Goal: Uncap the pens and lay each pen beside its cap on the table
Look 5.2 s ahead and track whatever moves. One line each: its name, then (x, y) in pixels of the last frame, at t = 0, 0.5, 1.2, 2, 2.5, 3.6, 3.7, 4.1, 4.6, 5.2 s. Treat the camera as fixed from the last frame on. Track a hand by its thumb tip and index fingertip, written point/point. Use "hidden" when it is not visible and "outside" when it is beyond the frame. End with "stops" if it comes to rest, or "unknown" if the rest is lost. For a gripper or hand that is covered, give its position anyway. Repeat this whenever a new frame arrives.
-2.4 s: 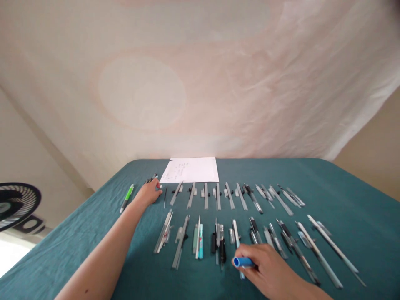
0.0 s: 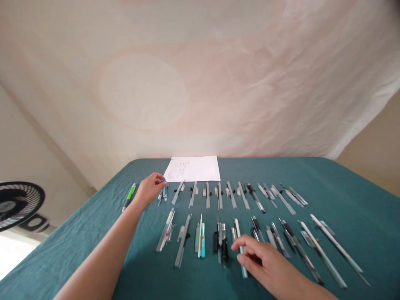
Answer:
left hand: (166, 183)/(164, 180) (172, 186)/(171, 184) (169, 190)/(166, 191) (175, 188)/(176, 188) (171, 187)/(173, 188) (168, 196)/(171, 196) (169, 192)/(172, 192) (172, 189)/(176, 189) (174, 190)/(177, 187) (152, 185)/(151, 187)
right hand: (240, 256)/(236, 255) (241, 258)/(237, 260) stops

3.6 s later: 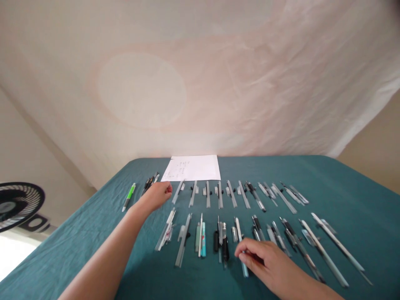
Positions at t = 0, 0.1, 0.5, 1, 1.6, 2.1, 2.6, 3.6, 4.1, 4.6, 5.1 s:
white and pale blue pen: hidden hidden (152, 187) (152, 187) (152, 186) (153, 181) (252, 251) (262, 273) (253, 268) (250, 274) (251, 275)
clear pen cap: hidden hidden (157, 177) (157, 177) (157, 176) (160, 173) (262, 221) (214, 209) hidden hidden hidden
left hand: (168, 195)/(171, 195) (169, 191)/(173, 191) (172, 188)/(176, 188) (174, 190)/(177, 186) (152, 185)/(151, 186) (156, 183)/(154, 185) (252, 258)/(252, 263) (225, 213)/(226, 218) (239, 228)/(245, 230) (239, 230)/(242, 237) (236, 226)/(238, 231)
right hand: (243, 256)/(240, 262) (243, 256)/(240, 262) (243, 255)/(240, 261) (242, 254)/(239, 261) (242, 254)/(240, 260) (241, 254)/(240, 259) (258, 232)/(251, 239) (250, 244)/(244, 256) (248, 246)/(241, 259) (244, 261)/(242, 270) (245, 252)/(240, 267)

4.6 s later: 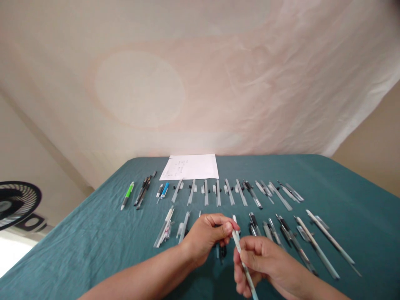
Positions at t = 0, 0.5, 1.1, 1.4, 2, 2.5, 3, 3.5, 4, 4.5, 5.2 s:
white and pale blue pen: (245, 266) (245, 267) (248, 256) (249, 251) (246, 249) (248, 246) (249, 258) (245, 254) (231, 250) (150, 229) (145, 231)
long dark ink refill: hidden hidden hidden hidden hidden hidden (226, 221) (236, 264) (227, 255) (147, 234) (141, 235)
left hand: (235, 225)/(238, 232) (232, 222)/(234, 226) (230, 217)/(232, 221) (229, 218)/(231, 221) (224, 211)/(226, 214) (220, 207)/(222, 208) (212, 197)/(214, 199) (236, 223)/(239, 230) (230, 219)/(232, 228) (157, 211)/(158, 216) (158, 213)/(152, 218)
right hand: (240, 254)/(238, 263) (241, 246)/(236, 260) (241, 239)/(237, 252) (241, 237)/(238, 250) (241, 241)/(243, 249) (241, 233)/(239, 242) (240, 242)/(237, 254) (241, 239)/(241, 240) (240, 241)/(243, 249) stops

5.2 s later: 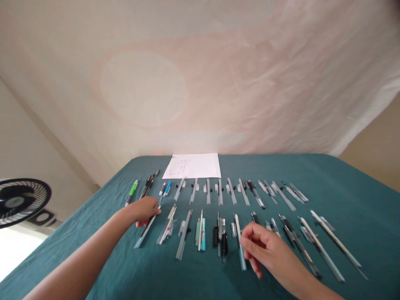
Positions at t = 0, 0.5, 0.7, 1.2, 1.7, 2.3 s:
left hand: (160, 211)/(155, 215) (149, 201)/(147, 208) (151, 209)/(146, 216) (152, 211)/(151, 216) (149, 215)/(153, 214) (146, 211)/(150, 210)

